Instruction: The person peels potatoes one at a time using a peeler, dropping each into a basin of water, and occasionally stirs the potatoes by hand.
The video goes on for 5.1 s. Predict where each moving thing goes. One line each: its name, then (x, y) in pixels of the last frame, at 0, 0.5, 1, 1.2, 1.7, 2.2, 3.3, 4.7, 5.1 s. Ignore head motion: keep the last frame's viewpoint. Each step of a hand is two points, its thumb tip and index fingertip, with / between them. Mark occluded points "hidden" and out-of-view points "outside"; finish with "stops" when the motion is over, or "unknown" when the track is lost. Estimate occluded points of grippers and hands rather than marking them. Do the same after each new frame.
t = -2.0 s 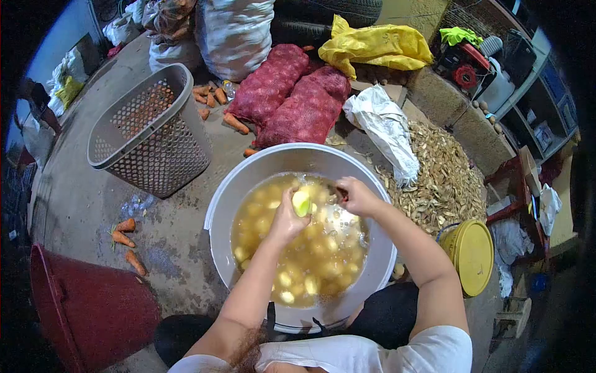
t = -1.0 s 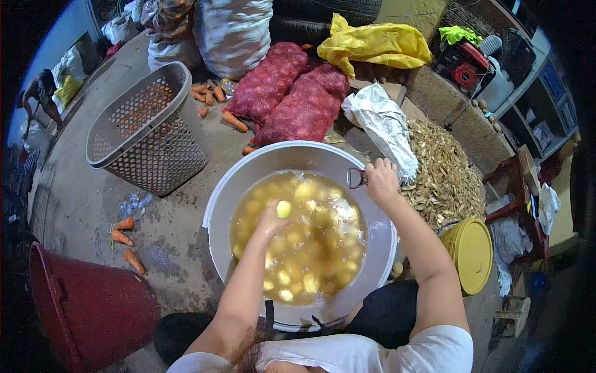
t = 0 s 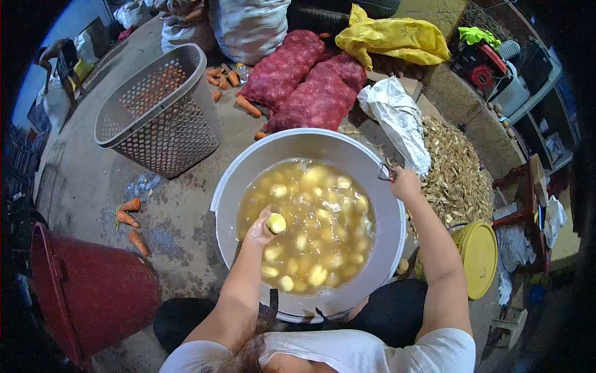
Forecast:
red-handled metal peeler: (388, 173) (370, 176) (345, 182) (344, 181) (339, 193) (373, 188) (358, 189) (380, 174) (367, 192)
peeled greenish potato: (276, 223) (291, 213) (325, 198) (334, 214) (326, 200) (323, 197) (329, 198) (290, 192) (289, 204)
left hand: (272, 214)/(274, 210) (286, 203)/(292, 205) (321, 195)/(324, 193) (334, 216)/(332, 205) (331, 215)/(324, 195) (328, 210)/(323, 192) (329, 206)/(330, 189) (289, 187)/(290, 184) (291, 248)/(288, 234)
right hand: (394, 182)/(395, 174) (376, 184)/(379, 174) (333, 193)/(336, 198) (336, 193)/(338, 192) (354, 191)/(350, 185) (379, 190)/(378, 184) (369, 187)/(367, 182) (385, 182)/(387, 175) (377, 218)/(380, 210)

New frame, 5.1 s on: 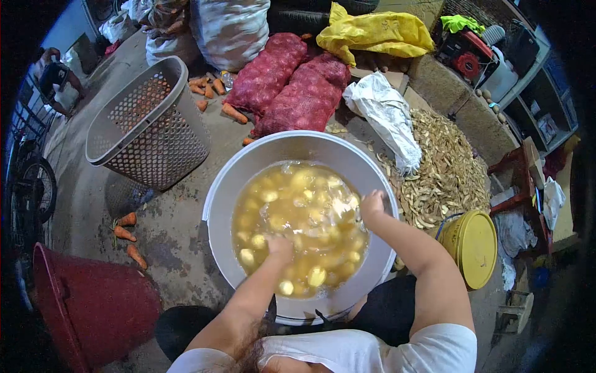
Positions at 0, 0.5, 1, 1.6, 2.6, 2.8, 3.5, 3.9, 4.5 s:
red-handled metal peeler: (353, 190) (341, 210) (348, 201) hidden hidden (474, 261) stops
peeled greenish potato: (278, 208) (278, 221) hidden hidden hidden hidden hidden hidden hidden
large long peeled potato: hidden hidden hidden hidden hidden hidden (257, 207) (257, 202) (280, 201)
left hand: (285, 251)/(281, 238) (273, 212)/(282, 213) (220, 186)/(221, 180) unknown
right hand: (369, 215)/(371, 207) (354, 217)/(355, 214) (354, 208)/(361, 205) (414, 157)/(418, 153) (418, 167)/(421, 156) (333, 209)/(332, 200) (256, 212)/(260, 199) (258, 205)/(264, 193) (284, 193)/(276, 196)

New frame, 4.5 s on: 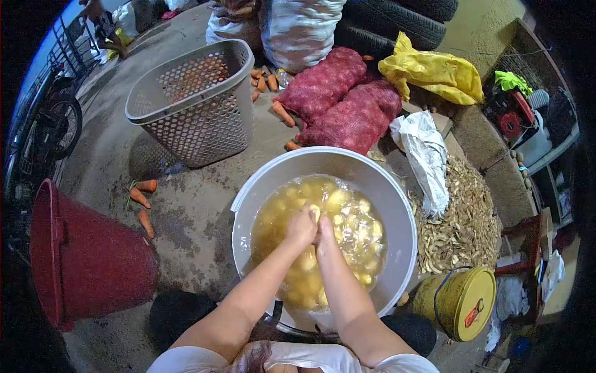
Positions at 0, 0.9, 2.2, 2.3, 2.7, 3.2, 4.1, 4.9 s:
large long peeled potato: (315, 214) (313, 215) hidden hidden (319, 230) (319, 223) (321, 222) (307, 217)
left hand: (314, 213)/(309, 208) (322, 221)/(315, 208) (283, 218)/(290, 218) (290, 218)/(296, 217) (311, 225)/(309, 223) (315, 224)/(313, 215) (311, 207)/(326, 216) (297, 204)/(312, 214)
right hand: (320, 207)/(311, 208) (324, 200)/(318, 204) (288, 222)/(287, 221) (288, 219)/(295, 213) (323, 214)/(317, 218) (326, 207)/(318, 209) (371, 213)/(374, 202) (480, 310)/(478, 318)

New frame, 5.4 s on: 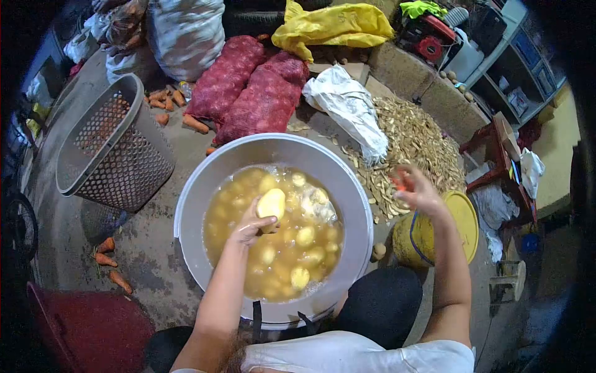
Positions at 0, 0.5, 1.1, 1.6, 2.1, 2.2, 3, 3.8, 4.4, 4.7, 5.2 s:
red-handled metal peeler: (402, 182) (302, 192) (289, 208) (319, 182) (344, 174) (343, 176) (285, 195) (338, 179) (331, 188) (330, 191) (328, 194)
large long peeled potato: (271, 207) (278, 207) (279, 210) (285, 212) (258, 204) (249, 206) (269, 208) (241, 216) (247, 244) (242, 229) (240, 216)
left hand: (275, 219)/(266, 196) (288, 226)/(280, 194) (289, 232)/(291, 199) (291, 232)/(292, 203) (245, 193)/(268, 195) (237, 193)/(261, 194) (256, 193)/(273, 193) (244, 214)/(242, 212) (242, 234)/(241, 234) (231, 221)/(244, 218) (238, 218)/(235, 201)
right hand: (399, 194)/(400, 171) (327, 187)/(320, 176) (304, 193)/(306, 191) (337, 173)/(335, 170) (354, 179)/(355, 169) (353, 182)/(355, 173) (308, 183)/(306, 179) (359, 176)/(357, 170) (349, 188)/(348, 181) (346, 192)/(347, 185) (340, 197)/(343, 190)

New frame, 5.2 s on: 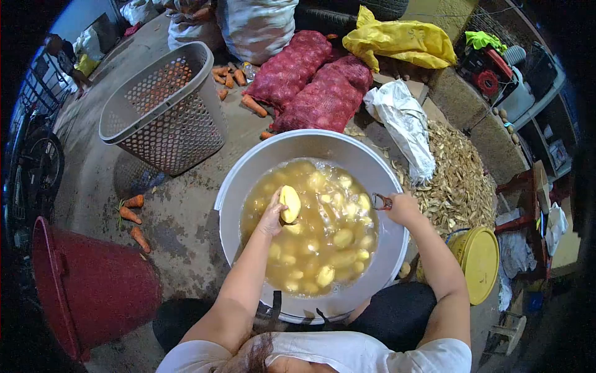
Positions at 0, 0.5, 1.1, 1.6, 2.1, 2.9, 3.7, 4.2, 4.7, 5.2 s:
red-handled metal peeler: (384, 202) (382, 206) (376, 210) (374, 212) (374, 217) (379, 219) (370, 218) stops
large long peeled potato: (289, 204) (268, 222) (155, 240) (26, 248) hidden hidden hidden hidden hidden hidden
small oval peeled potato: hidden hidden hidden hidden hidden hidden (295, 221) (284, 208) (282, 203) (273, 220)
left hand: (287, 206)/(286, 188) (270, 221)/(265, 210) (265, 208)/(268, 204) (49, 179)/(45, 168) (52, 171)/(50, 161) (288, 276)/(289, 269) (300, 210)/(302, 209) (277, 196)/(288, 204) (281, 202)/(288, 198) (277, 222)/(270, 215)
right hand: (387, 208)/(392, 203) (384, 214)/(390, 206) (379, 219)/(385, 211) (378, 220)/(381, 215) (377, 226)/(381, 219) (383, 226)/(387, 221) (371, 228)/(376, 222) stops

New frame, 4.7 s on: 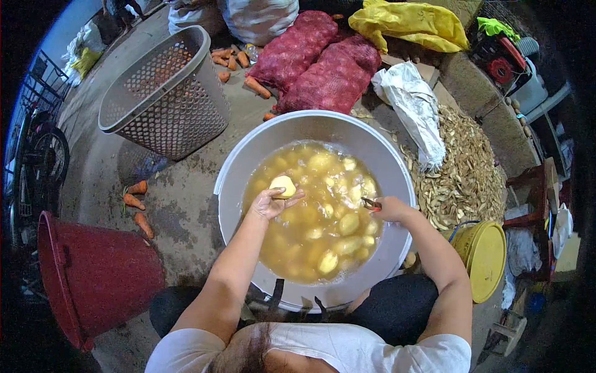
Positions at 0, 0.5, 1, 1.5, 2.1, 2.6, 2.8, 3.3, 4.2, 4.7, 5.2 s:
red-handled metal peeler: (372, 205) (372, 207) (370, 208) (372, 208) (371, 208) (372, 209) (370, 203) (334, 217) (378, 193) (369, 199) (369, 201)
small oval peeled potato: (282, 187) (275, 204) (284, 215) (294, 226) (300, 194) (297, 196) (303, 197) (318, 200) (272, 222) (286, 219) (286, 197)
left hand: (281, 187)/(288, 182) (279, 206)/(272, 199) (286, 243)/(284, 232) (296, 217)/(295, 210) (308, 197)/(305, 186) (290, 179)/(302, 187) (299, 183)/(309, 188) (312, 183)/(323, 188) (281, 228)/(272, 210) (286, 204)/(290, 209) (288, 185)/(288, 184)
right hand: (372, 216)/(377, 209) (373, 217)/(378, 212) (372, 219)/(377, 213) (373, 220)/(378, 214) (371, 219)/(377, 212) (371, 219)/(378, 215) (370, 215)/(375, 209) (348, 217)/(326, 194) (377, 201)/(376, 196) (369, 208)/(369, 202) (367, 212)/(370, 205)

